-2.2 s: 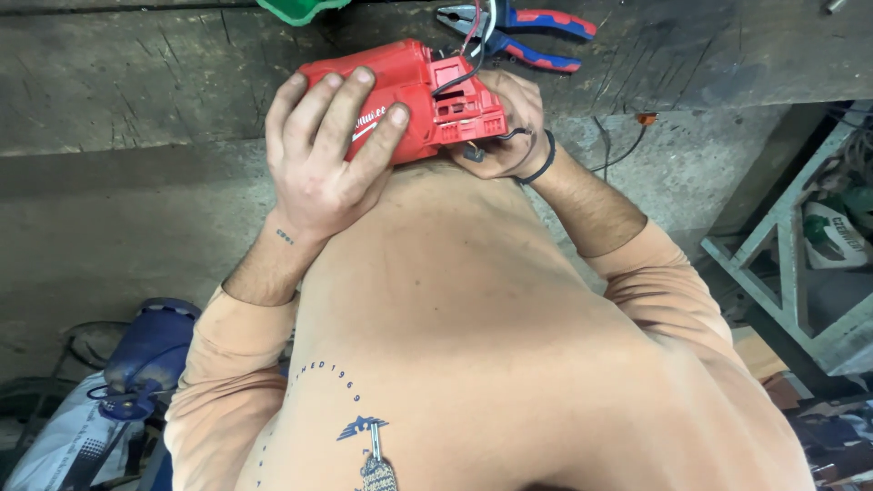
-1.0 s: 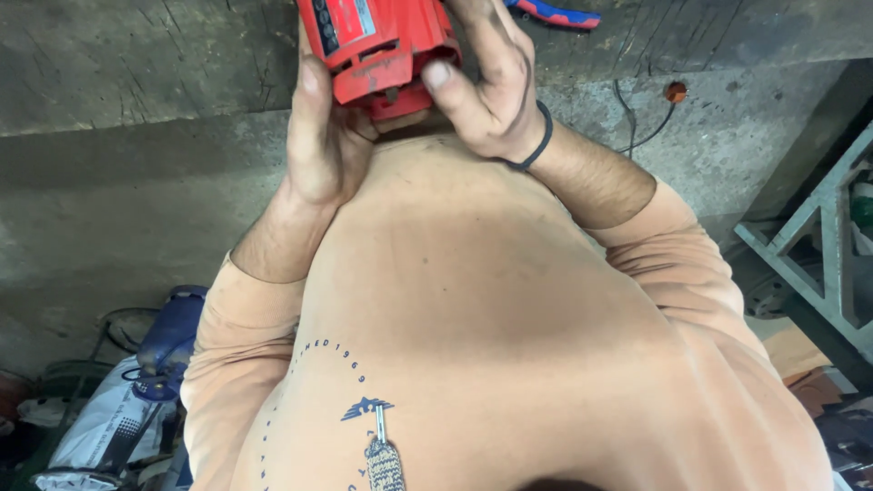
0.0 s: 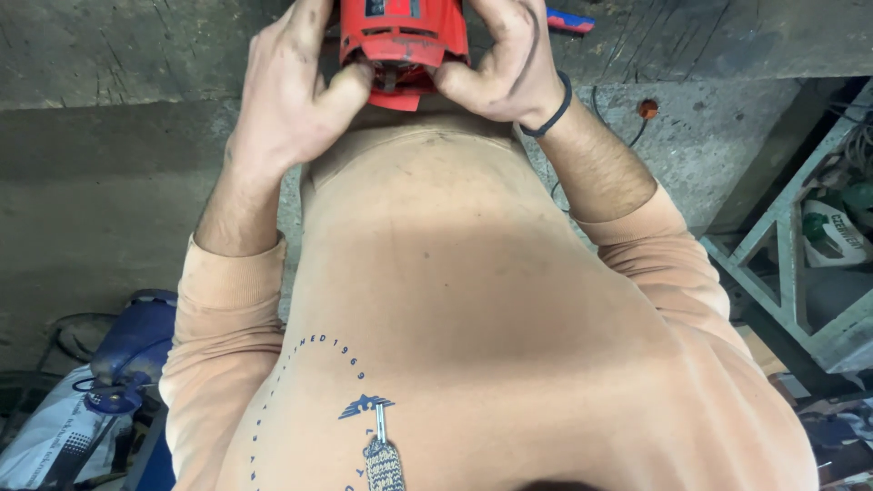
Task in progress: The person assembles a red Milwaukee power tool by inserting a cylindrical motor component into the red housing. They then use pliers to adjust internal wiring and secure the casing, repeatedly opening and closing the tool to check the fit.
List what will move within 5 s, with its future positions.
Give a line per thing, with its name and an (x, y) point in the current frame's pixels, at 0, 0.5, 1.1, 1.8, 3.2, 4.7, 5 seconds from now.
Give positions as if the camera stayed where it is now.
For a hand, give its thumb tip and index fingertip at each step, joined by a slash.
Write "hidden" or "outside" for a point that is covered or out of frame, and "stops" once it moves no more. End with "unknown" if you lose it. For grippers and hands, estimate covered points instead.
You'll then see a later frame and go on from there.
red Milwaukee power tool housing: (402, 30) (398, 47) (396, 51) (401, 58) (402, 41) (417, 44) (420, 52)
left hand: (356, 69)/outside (363, 91)/outside (389, 106)/(350, 22) (394, 117)/(348, 48) (382, 89)/(347, 29) (386, 90)/outside (404, 101)/outside

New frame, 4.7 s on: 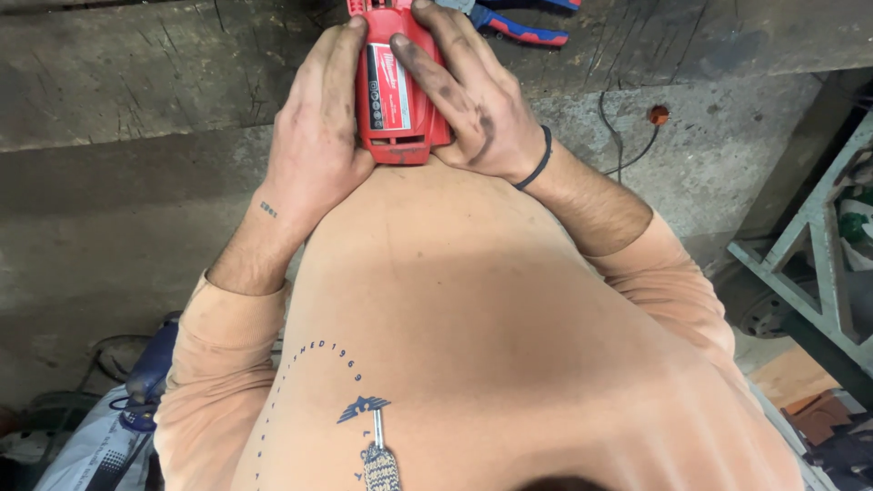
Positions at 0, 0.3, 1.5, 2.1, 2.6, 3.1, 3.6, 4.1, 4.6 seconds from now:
red Milwaukee power tool housing: (398, 79) (401, 86) (384, 69) (402, 58) (417, 57) (403, 54) (391, 57) (403, 58) (406, 51)
left hand: (375, 121)/(348, 26) (391, 130)/(344, 31) (369, 114)/(356, 50) (404, 106)/(367, 33) (405, 121)/(392, 49) (382, 119)/(390, 46) (389, 111)/(392, 57) (376, 50)/(395, 22) (383, 31)/(388, 20)
right hand: (402, 125)/(397, 39) (403, 124)/(416, 43) (459, 97)/(467, 46) (467, 57)/(467, 19) (487, 23)/(482, 10) (458, 48)/(444, 9) (437, 56)/(432, 13) (439, 40)/(431, 13) (455, 17)/outside

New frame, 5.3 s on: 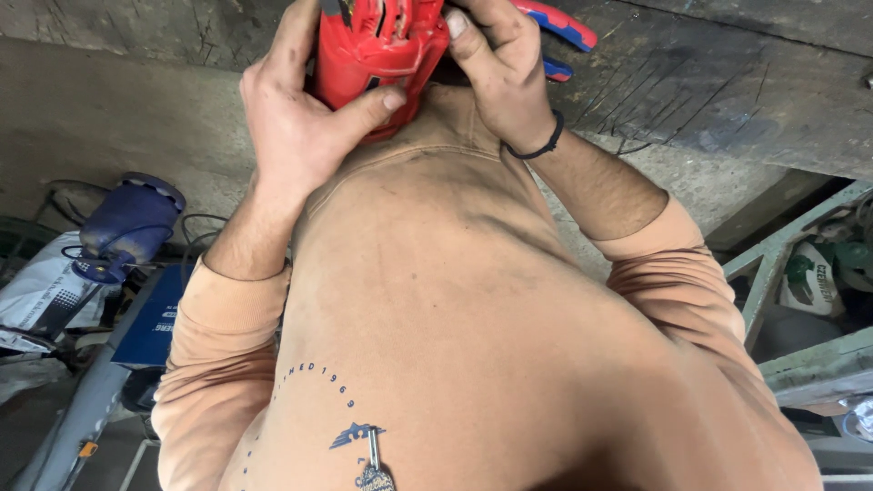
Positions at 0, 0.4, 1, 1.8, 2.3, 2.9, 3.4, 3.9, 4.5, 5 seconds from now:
red Milwaukee power tool housing: (378, 57) (374, 63) (375, 48) (393, 51) (383, 51) (384, 47) (381, 44) (363, 64) (312, 59) (296, 62)
left hand: (394, 97)/(330, 2) (383, 90)/(342, 7) (396, 100)/(339, 3) (414, 112)/outside (404, 99)/outside (401, 104)/outside (393, 97)/outside (313, 62)/outside (212, 27)/outside (243, 99)/outside
right hand: (450, 23)/outside (449, 30)/outside (451, 27)/(430, 1) (457, 27)/(437, 15) (456, 29)/(431, 8) (460, 24)/(436, 6) (463, 30)/outside (429, 80)/outside (394, 168)/(355, 118) (390, 184)/(347, 159)

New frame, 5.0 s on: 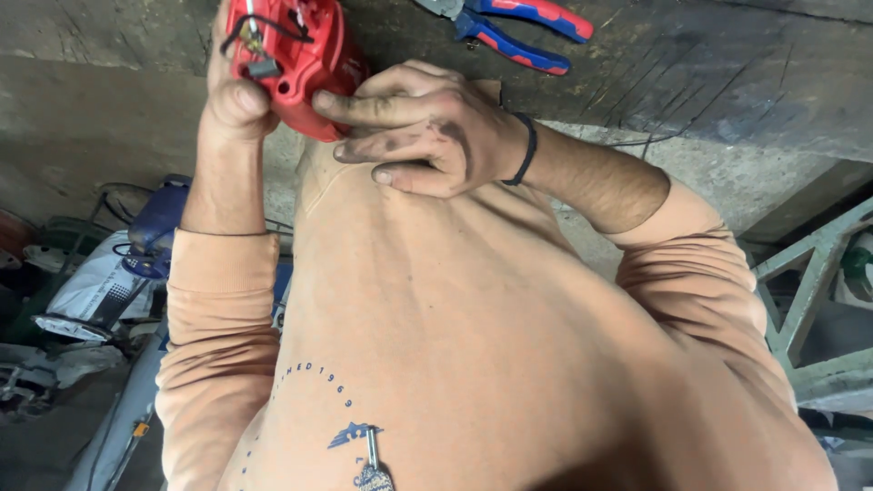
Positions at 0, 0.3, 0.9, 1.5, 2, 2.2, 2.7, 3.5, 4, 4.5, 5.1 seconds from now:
red Milwaukee power tool housing: (297, 63) (295, 73) (288, 91) (267, 89) (249, 80) (254, 77) (258, 79) (336, 111) (372, 48) (392, 16) (391, 24)
left hand: (247, 100)/outside (290, 153)/outside (358, 138)/(234, 32) (342, 127)/(201, 31) (330, 129)/(170, 20) (326, 136)/(181, 19) (288, 126)/(162, 17) (242, 152)/(219, 36) (352, 97)/(283, 4) (347, 106)/(295, 23) (295, 50)/(274, 9)
right hand: (391, 181)/(347, 157) (392, 167)/(364, 150) (364, 164)/(341, 50) (366, 160)/(345, 70) (363, 159)/(334, 82) (369, 157)/(341, 78) (363, 150)/(334, 62) (387, 135)/(367, 15) (374, 85)/outside (386, 77)/outside (395, 80)/outside

